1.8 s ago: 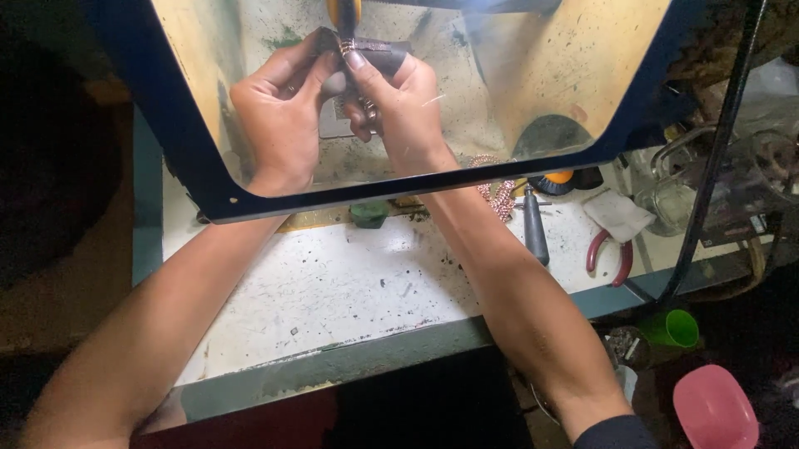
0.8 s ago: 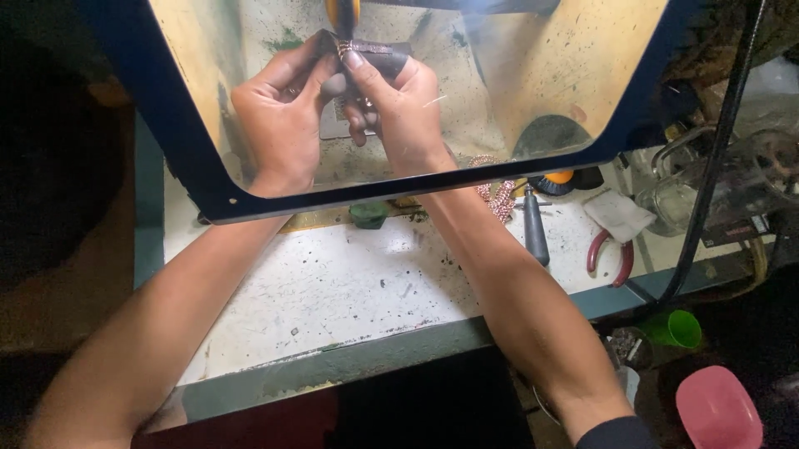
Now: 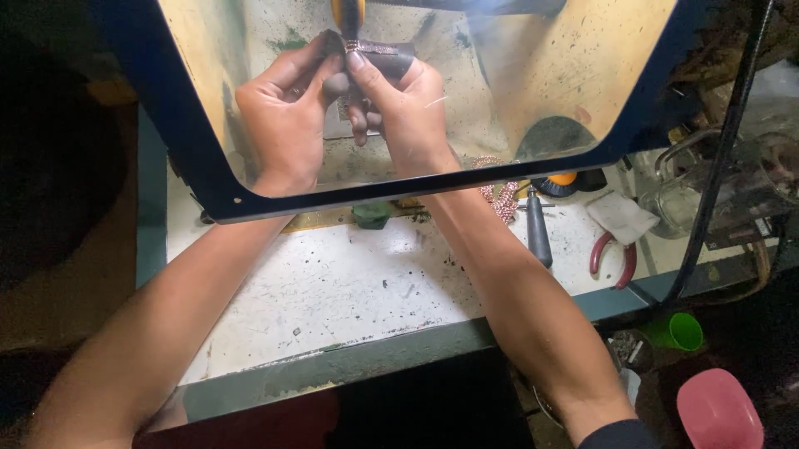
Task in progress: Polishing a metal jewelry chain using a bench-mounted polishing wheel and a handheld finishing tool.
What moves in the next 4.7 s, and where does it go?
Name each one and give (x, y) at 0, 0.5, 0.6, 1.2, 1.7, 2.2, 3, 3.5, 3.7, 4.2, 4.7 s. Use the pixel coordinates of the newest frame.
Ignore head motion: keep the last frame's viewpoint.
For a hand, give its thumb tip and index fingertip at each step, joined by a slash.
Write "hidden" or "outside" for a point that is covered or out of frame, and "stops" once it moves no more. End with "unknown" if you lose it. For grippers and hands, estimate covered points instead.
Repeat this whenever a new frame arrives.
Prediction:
rose-gold chain bracelet: (352, 49) (352, 56) (352, 54) (353, 48) (356, 44) (350, 49) (364, 70) (345, 102) (347, 97) (359, 99) (363, 76)
left hand: (343, 56)/(329, 30) (343, 58)/(328, 29) (343, 57)/(328, 30) (342, 57)/(332, 32) (348, 53)/(336, 28) (341, 54)/(325, 28) (358, 91)/(369, 76) (337, 69)/(336, 60) (333, 67)/(328, 57) (327, 48)/(332, 53) (342, 49)/(356, 30)
right hand: (350, 56)/(337, 68) (351, 68)/(343, 66) (351, 67)/(344, 65) (353, 57)/(340, 59) (356, 47)/(339, 59) (348, 50)/(331, 73) (362, 90)/(353, 84) (378, 71)/(348, 92) (374, 68)/(363, 84) (349, 90)/(358, 113) (353, 49)/(357, 78)

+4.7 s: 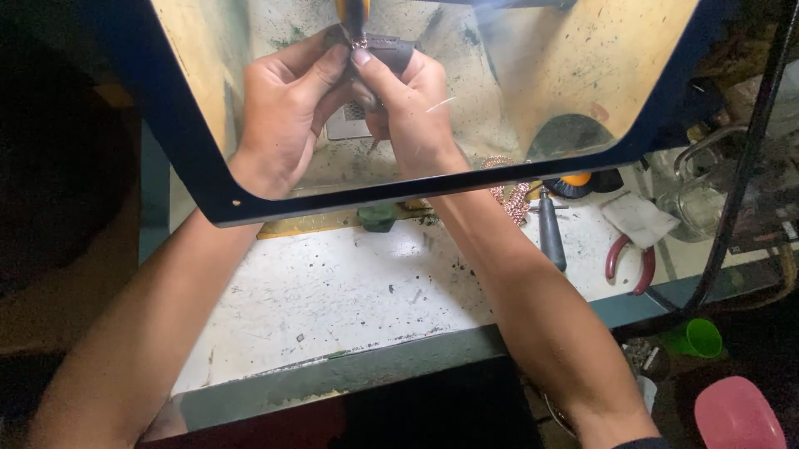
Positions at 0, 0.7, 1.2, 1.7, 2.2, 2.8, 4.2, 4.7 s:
rose-gold chain bracelet: (368, 77) (368, 84) (368, 72) (366, 70) (362, 58) (362, 54) (360, 53) (352, 56)
left hand: (346, 49)/(360, 30) (348, 53)/(348, 28) (352, 52)/(349, 25) (351, 53)/(346, 25) (349, 52)/(346, 23) (350, 52)/(342, 23) (349, 53)/(348, 25) (347, 50)/(353, 31)
right hand: (357, 49)/(362, 79) (358, 55)/(349, 70) (361, 60)/(352, 67) (360, 60)/(349, 62) (359, 65)/(352, 64) (361, 65)/(356, 64) (360, 51)/(349, 79) (360, 43)/(376, 91)

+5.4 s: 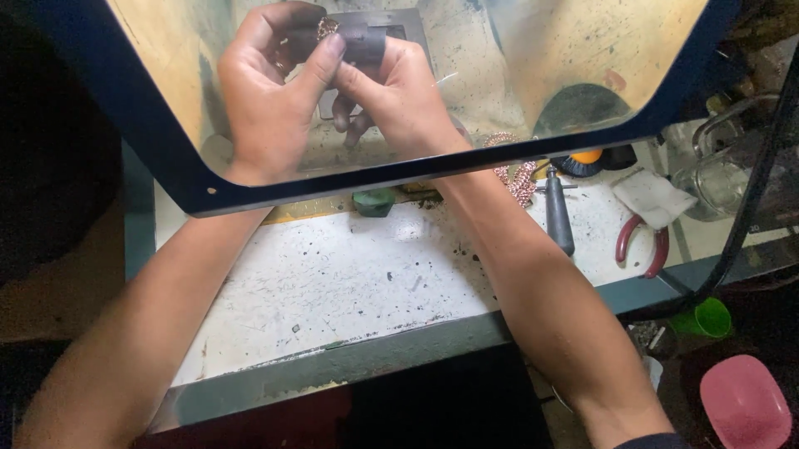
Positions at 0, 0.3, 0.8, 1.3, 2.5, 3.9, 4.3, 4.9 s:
rose-gold chain bracelet: (328, 31) (334, 37) (362, 51) (358, 11) (339, 17) (338, 5) (345, 30) (354, 2)
left hand: (337, 38)/(317, 14) (328, 39)/(320, 16) (338, 43)/(340, 24) (317, 5)/outside (303, 21)/outside (295, 3)/outside (326, 26)/(324, 3) outside
right hand: (322, 62)/(318, 68) (353, 75)/(351, 89) (359, 61)/(361, 66) (372, 13)/(419, 42) (360, 34)/(395, 62) (347, 15)/(347, 27) (347, 37)/(361, 60) (360, 16)/(394, 40)

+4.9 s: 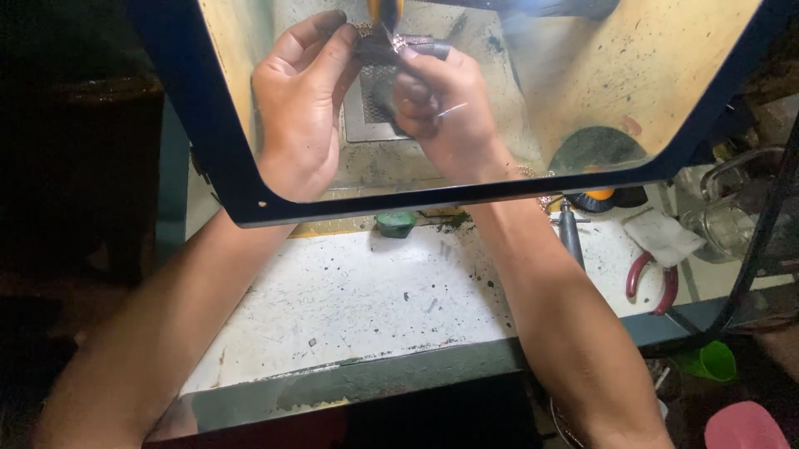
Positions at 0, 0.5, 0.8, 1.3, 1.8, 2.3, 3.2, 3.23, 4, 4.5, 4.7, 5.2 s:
rose-gold chain bracelet: (396, 41) (389, 61) (388, 45) (389, 45) (366, 65) (386, 51) (385, 49) (386, 49) (385, 45) (421, 187) (440, 243) (431, 275)
left hand: (349, 35)/(340, 17) (372, 58)/(370, 40) (369, 45)/(366, 33) (346, 34)/(345, 6) (351, 34)/(346, 11) (355, 38)/(388, 45) (352, 35)/(384, 54) (353, 36)/(387, 52) (346, 39)/(377, 43) (315, 55)/(339, 100) (321, 61)/(329, 111) (334, 71)/(374, 97)
right hand: (400, 54)/(429, 77) (395, 75)/(414, 100) (407, 42)/(391, 68) (396, 55)/(390, 68) (377, 91)/(368, 99) (377, 65)/(369, 65) (378, 60)/(374, 67) (379, 60)/(375, 69) (381, 64)/(365, 60) (422, 232)/(418, 252) (441, 301)/(440, 248) (436, 355)/(441, 293)

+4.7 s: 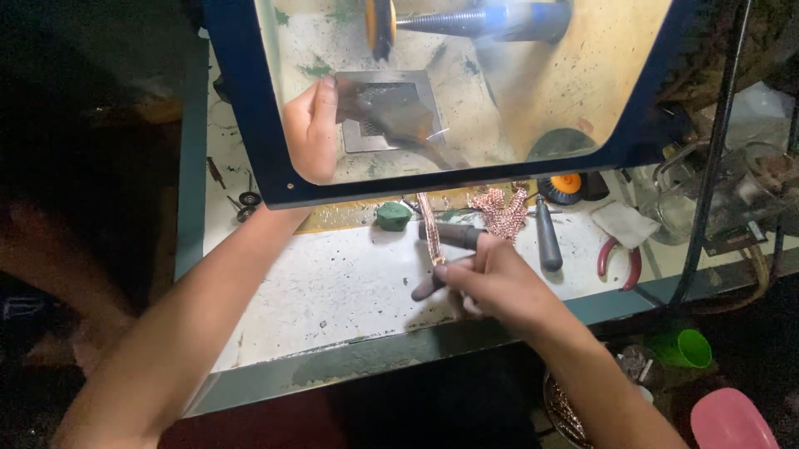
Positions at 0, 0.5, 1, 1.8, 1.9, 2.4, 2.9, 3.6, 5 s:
rose-gold chain bracelet: (431, 231) (423, 256) stops
rose-gold chain bracelet: hidden hidden hidden (510, 233) (509, 235) (497, 213) (449, 213) (399, 214) (397, 209)
green polishing compound block: (393, 216) (393, 216) (393, 216) (393, 216) (393, 216) (393, 216) (393, 216) (393, 216) (380, 102)
left hand: (326, 78)/(332, 120) (338, 84)/(370, 107) (345, 89)/(374, 110) (400, 123)/(411, 146) (422, 170)/(433, 172) (453, 240)/(473, 217) (401, 165)/(407, 156) (390, 151)/(383, 147) (379, 155)/(389, 142)
right hand: (434, 275)/(431, 235) (432, 322)/(433, 274) (497, 319)/(532, 349) (526, 246)/(551, 248) (541, 238)/(568, 225) (539, 215)/(574, 172) (486, 264)/(501, 262) (420, 280)/(416, 225) (374, 107)/(376, 94)

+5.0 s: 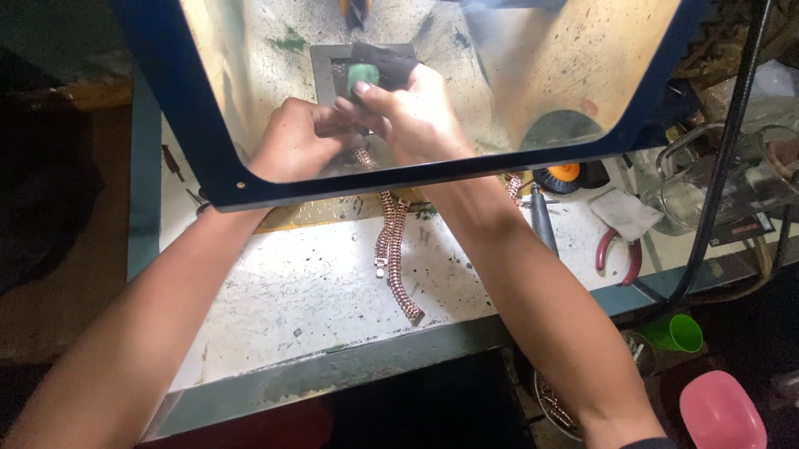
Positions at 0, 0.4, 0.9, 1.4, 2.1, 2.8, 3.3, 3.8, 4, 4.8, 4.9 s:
rose-gold chain bracelet: (385, 200) (380, 200) (380, 200) (377, 205) (377, 204) (378, 203) (375, 200) (368, 167) (368, 144) (382, 112) (383, 109)
green polishing compound block: (362, 80) (338, 41) (354, 41) (370, 43) (362, 42) (359, 100) (349, 102) (336, 104) (330, 105) stops
left hand: (363, 141)/(373, 125) (351, 140)/(369, 129) (362, 131)/(363, 122) (361, 137)/(359, 127) (355, 136)/(357, 125) (358, 142)/(354, 125) (351, 119)/(350, 105) (341, 74)/(334, 63) (326, 48)/(330, 43) (349, 45)/(339, 17) (350, 41)/(344, 11)
right hand: (355, 85)/(357, 70) (338, 42)/(344, 24) (355, 42)/(366, 18) (366, 47)/(401, 14) (356, 46)/(387, 16) (344, 106)/(370, 87) (389, 80)/(397, 40) (328, 109)/(334, 119) (335, 82)/(336, 94) (356, 37)/(358, 64) (358, 35)/(363, 70)

